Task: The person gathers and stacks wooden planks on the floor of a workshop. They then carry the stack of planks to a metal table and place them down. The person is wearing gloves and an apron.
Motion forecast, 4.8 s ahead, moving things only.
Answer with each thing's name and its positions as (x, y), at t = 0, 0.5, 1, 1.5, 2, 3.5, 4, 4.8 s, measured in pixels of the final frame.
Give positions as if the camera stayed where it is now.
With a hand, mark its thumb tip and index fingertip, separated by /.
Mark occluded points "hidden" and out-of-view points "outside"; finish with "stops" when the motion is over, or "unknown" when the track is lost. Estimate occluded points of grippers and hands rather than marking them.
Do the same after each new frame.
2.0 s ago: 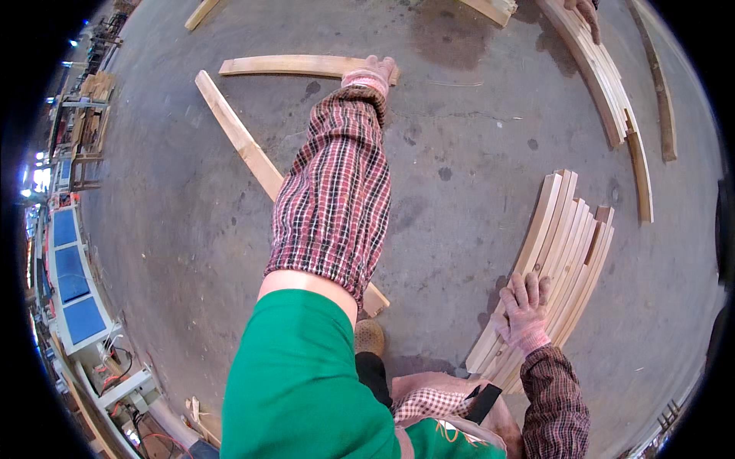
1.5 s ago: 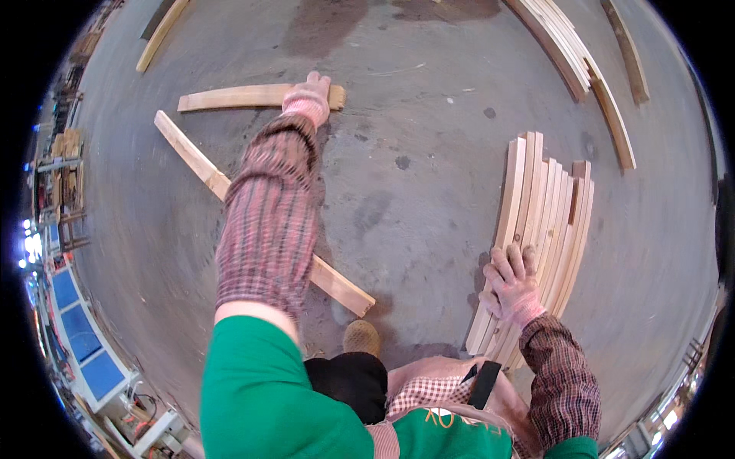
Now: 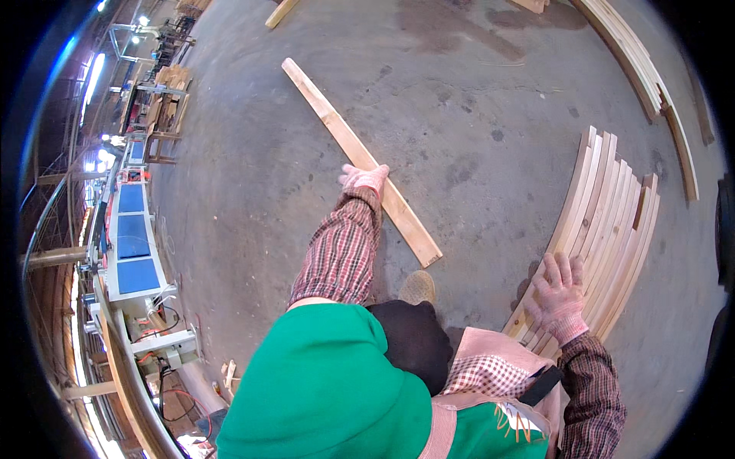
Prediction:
long jointed wooden plank: (363, 161) (364, 161) (327, 186) (331, 159) (341, 125) (407, 166) (423, 200) (433, 190)
left hand: (381, 173)/(354, 170) (416, 205)/(427, 198) (336, 155)/(312, 159) (359, 161)/(333, 162) (356, 154)/(333, 157) (275, 86)/(261, 95) (486, 180)/(470, 141) (412, 143)/(387, 144)
right hand: (527, 302)/(537, 273) (470, 281)/(486, 233) (501, 285)/(503, 251) (505, 290)/(509, 269) (483, 285)/(494, 260) (551, 319)/(524, 282) (538, 307)/(534, 307) (526, 313)/(525, 318)

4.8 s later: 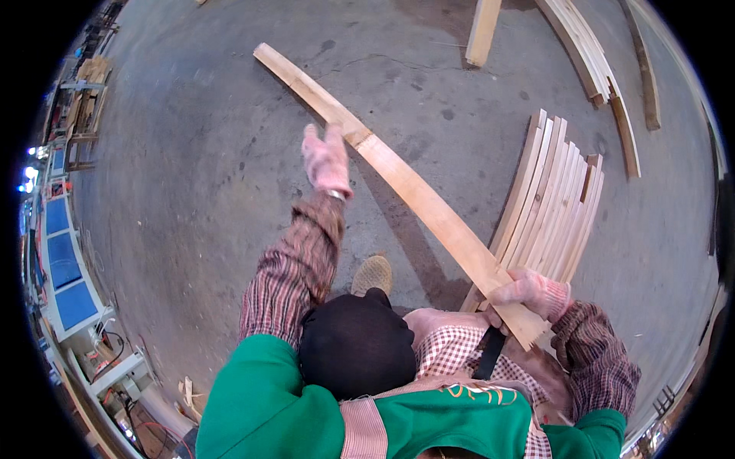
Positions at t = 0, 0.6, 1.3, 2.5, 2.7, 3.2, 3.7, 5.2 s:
stack of wooden planks: (551, 212) (551, 212) (551, 212) (551, 212) (551, 212) (551, 212) (551, 212) (532, 205)
long jointed wooden plank: (408, 186) (503, 214) (533, 149) (412, 182) (401, 175) (429, 174) (393, 88) hidden
short broken-off wooden plank: hidden (270, 58) (371, 121) (376, 159) (394, 143) (421, 167) (364, 91) hidden
left hand: (347, 123)/(316, 125) (300, 82)/(271, 67) (331, 216)/(323, 177) (373, 165)/(361, 172) (394, 166)/(374, 171) (409, 195)/(401, 174) (418, 107)/(422, 92) (486, 172)/(468, 151)
right hand: (492, 298)/(486, 300) (545, 288)/(549, 282) (541, 251)/(539, 249) (394, 228)/(372, 239) (362, 223)/(355, 235) (430, 231)/(444, 208) (462, 206)/(472, 158) (580, 233)/(581, 226)

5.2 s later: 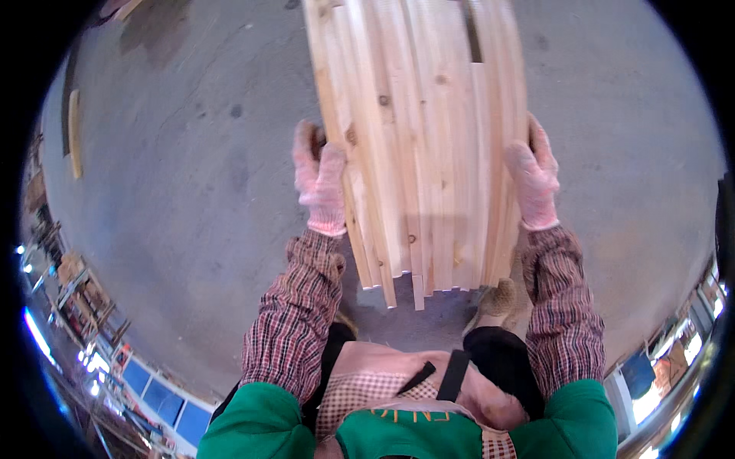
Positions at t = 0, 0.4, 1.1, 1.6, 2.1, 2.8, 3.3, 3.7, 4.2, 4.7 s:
stack of wooden planks: (423, 143) (363, 140) (349, 132) (320, 183) (194, 184) (39, 205) hidden hidden hidden hidden
left hand: (340, 149)/(319, 127) (330, 134)/(349, 131) (338, 187)/(313, 175) (326, 185)/(295, 188) (244, 226)/(218, 211) (75, 175)/(71, 173) unknown
right hand: (514, 141)/(520, 118) (468, 129)/(458, 128) (422, 68)/(394, 51) (348, 95)/(312, 82) (278, 86)/(264, 72) unknown

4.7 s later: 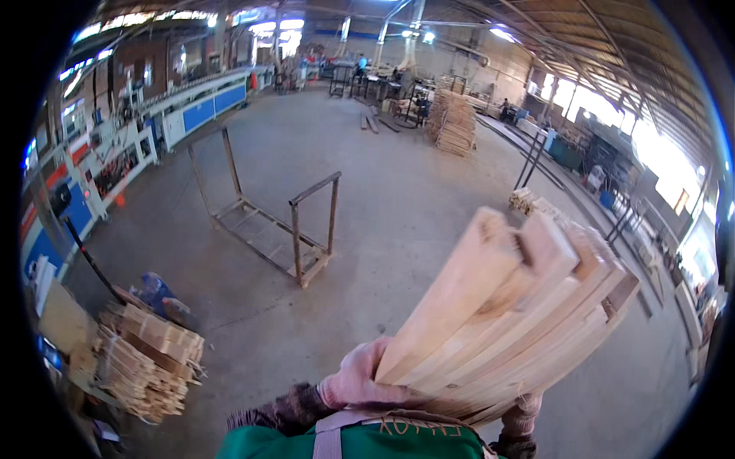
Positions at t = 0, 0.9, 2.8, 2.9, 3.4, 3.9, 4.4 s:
stack of wooden planks: (505, 321) (425, 124) (343, 80) (342, 80) (337, 75) (322, 74) (324, 72)
left hand: (404, 393)/(409, 347) (407, 134)/(401, 132) (338, 85)/(335, 85) (337, 85)/(335, 85) (329, 77)/(328, 78) (319, 76)/(317, 77) (318, 74)/(317, 74)
right hand: (516, 383)/(528, 361) (449, 141)/(447, 142) (353, 78)/(352, 79) (352, 78)/(351, 79) (341, 76)/(343, 78) (330, 73)/(330, 75) (327, 72)/(328, 73)

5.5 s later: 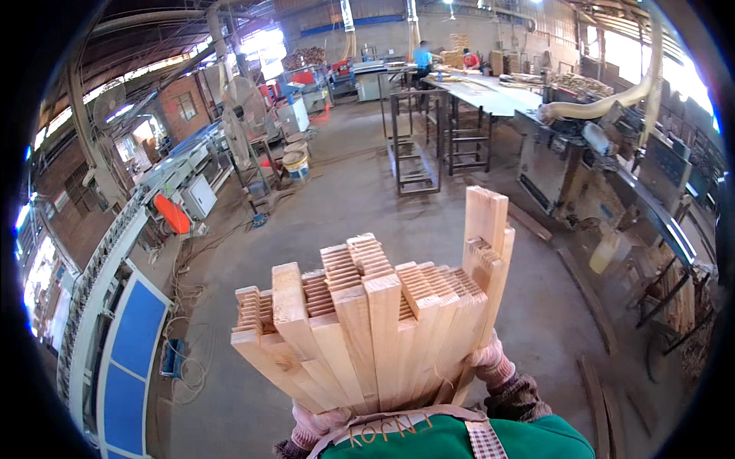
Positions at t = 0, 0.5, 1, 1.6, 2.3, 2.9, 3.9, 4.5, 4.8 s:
stack of wooden planks: (379, 339) (319, 206) (329, 148) (307, 129) (317, 116) (327, 107) (343, 91) stops
left hand: (343, 412)/(325, 382) (293, 253)/(287, 244) (302, 166)/(301, 164) (293, 142)/(293, 143) (306, 126)/(305, 127) (317, 113)/(317, 113) (332, 96)/(331, 97) (332, 96)/(332, 97) (338, 93)/(338, 94)
right hand: (466, 369)/(454, 332) (356, 206)/(357, 198) (348, 155)/(358, 153) (322, 126)/(327, 126) (328, 114)/(333, 114) (335, 104)/(340, 105) (345, 95)/(348, 97) (347, 92)/(351, 94) (352, 90)/(356, 92)

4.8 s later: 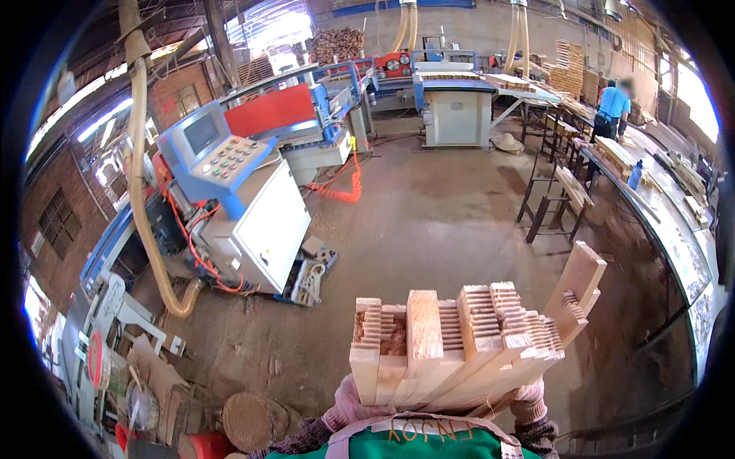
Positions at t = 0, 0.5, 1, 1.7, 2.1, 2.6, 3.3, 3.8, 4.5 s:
stack of wooden planks: (459, 350) (505, 240) (505, 166) (494, 125) (489, 116) (486, 114) (509, 103) (502, 97) (526, 96)
left hand: (389, 410)/(388, 375) (450, 267)/(443, 244) (463, 179)/(460, 174) (475, 134)/(468, 129) (469, 123)/(464, 121) (465, 119)/(464, 122) (493, 106)/(489, 106) (490, 102)/(490, 105) (510, 94)/(510, 97)
right hand: (515, 380)/(517, 343) (532, 273)/(534, 257) (520, 187)/(525, 186) (509, 134)/(508, 136) (504, 120)/(504, 122) (503, 112)/(505, 116) (521, 104)/(520, 108) (520, 97)/(521, 101) (533, 99)/(535, 102)

